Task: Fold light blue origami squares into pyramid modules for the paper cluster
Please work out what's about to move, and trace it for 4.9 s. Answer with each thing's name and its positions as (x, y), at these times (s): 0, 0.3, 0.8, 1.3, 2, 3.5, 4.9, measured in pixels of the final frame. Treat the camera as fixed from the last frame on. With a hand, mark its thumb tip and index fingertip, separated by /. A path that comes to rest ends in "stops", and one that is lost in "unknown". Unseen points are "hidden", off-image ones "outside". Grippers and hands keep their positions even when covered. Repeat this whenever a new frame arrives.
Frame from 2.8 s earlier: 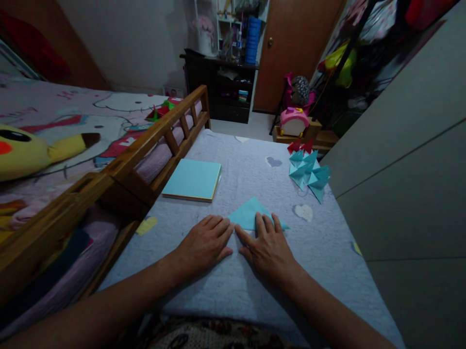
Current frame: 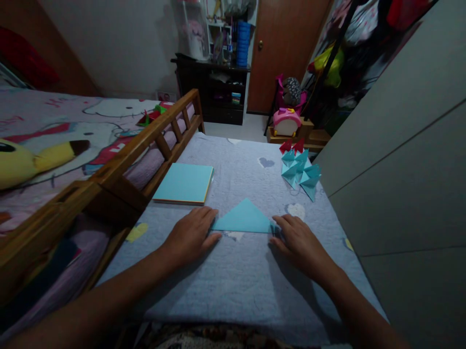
light blue origami paper sheet: (245, 218) (244, 219) (246, 221) (249, 216) (246, 222) (247, 230) (244, 232)
left hand: (217, 232)/(219, 218) (225, 228)/(226, 217) (222, 228)/(223, 229) (223, 227)/(232, 227) (233, 244)/(230, 252) (237, 244)/(241, 247) (227, 232)/(230, 237)
right hand: (275, 237)/(271, 223) (264, 230)/(262, 212) (268, 225)/(260, 211) (272, 222)/(264, 220) (270, 250)/(258, 216) (261, 250)/(248, 245) (270, 238)/(262, 244)

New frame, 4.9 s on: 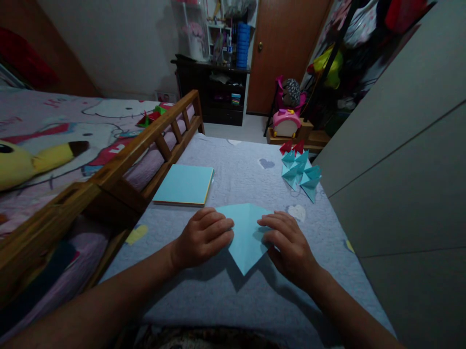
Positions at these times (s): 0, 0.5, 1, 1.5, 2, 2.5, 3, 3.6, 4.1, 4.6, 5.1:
light blue origami paper sheet: (245, 235) (245, 229) (246, 216) (245, 215) (243, 217) (245, 212) stops
left hand: (228, 234)/(231, 240) (234, 236)/(231, 241) (232, 226)/(230, 230) (230, 224)/(231, 215) (231, 223)/(233, 220) (245, 238)/(251, 221) (245, 239)/(248, 219) (243, 233)/(249, 219) (244, 235)/(249, 220) (244, 232)/(248, 219) (242, 230)/(248, 219)
right hand: (271, 240)/(263, 246) (264, 238)/(255, 243) (260, 223)/(259, 227) (260, 216)/(259, 217) (258, 217)/(253, 216) stops

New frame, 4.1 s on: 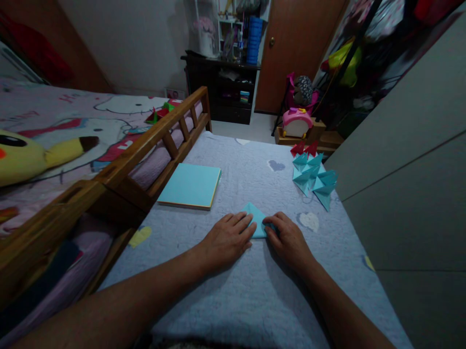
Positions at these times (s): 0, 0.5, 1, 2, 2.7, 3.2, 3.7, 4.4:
left hand: (251, 242)/(257, 227) (251, 240)/(256, 226) (249, 237)/(256, 225) (251, 238)/(254, 224) (250, 239)/(253, 222) (250, 240)/(254, 216) (250, 239)/(254, 215) (248, 227)/(253, 216)

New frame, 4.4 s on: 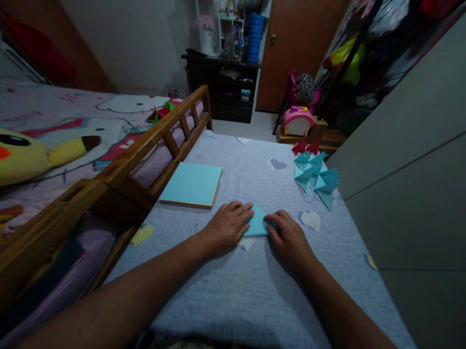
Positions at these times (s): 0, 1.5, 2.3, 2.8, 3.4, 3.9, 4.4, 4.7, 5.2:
left hand: (249, 226)/(254, 215) (247, 225)/(254, 214) (245, 226)/(254, 214) (248, 236)/(251, 232) (214, 251)/(221, 240) (222, 248)/(229, 234) (220, 252)/(222, 243) (216, 252)/(219, 245) (218, 245)/(220, 236)
right hand: (269, 225)/(263, 221) (258, 260)/(256, 232) (299, 244)/(294, 237) (261, 246)/(252, 238) (260, 248)/(253, 239) (247, 260)/(240, 235) (260, 259)/(258, 237) (284, 256)/(280, 238) (292, 248)/(288, 240)

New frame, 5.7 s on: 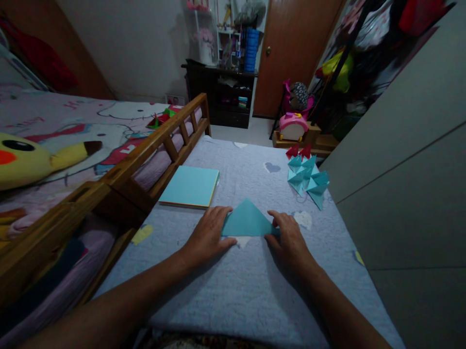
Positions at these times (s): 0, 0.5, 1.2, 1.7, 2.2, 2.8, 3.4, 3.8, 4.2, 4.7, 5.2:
light blue origami paper sheet: (248, 220) (252, 224) (252, 229) (250, 230) (252, 217) stops
left hand: (233, 235)/(234, 213) (227, 230)/(233, 231) (231, 239)/(237, 237) (231, 235)/(236, 239) unknown
right hand: (273, 232)/(266, 216) (279, 228)/(272, 228) (271, 241)/(261, 232) (274, 237)/(260, 233) (273, 223)/(272, 230) (270, 222)/(271, 211) (270, 223)/(268, 218) stops

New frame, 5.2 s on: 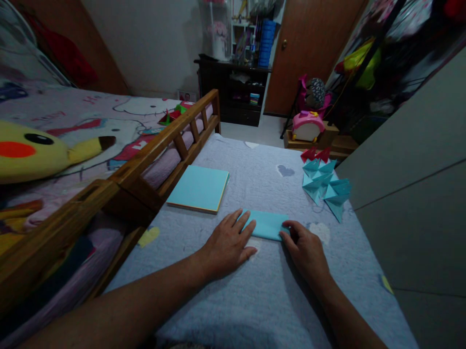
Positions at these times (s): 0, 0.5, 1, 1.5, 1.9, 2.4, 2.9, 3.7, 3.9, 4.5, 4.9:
left hand: (255, 250)/(255, 224) (253, 249)/(257, 225) (252, 249)/(256, 226) (251, 248)/(255, 225) (252, 248)/(256, 225) (253, 255)/(255, 226) (255, 263)/(263, 232) (248, 267)/(257, 233) (241, 263)/(249, 234) (239, 253)/(243, 234) (242, 259)/(247, 240)
right hand: (283, 231)/(282, 226) (284, 232)/(280, 226) (283, 233)/(277, 229) (282, 234)/(276, 227) (282, 233)/(278, 227) (282, 234)/(278, 229) (272, 242)/(268, 225) (261, 261)/(262, 233) (258, 264)/(256, 231) stops

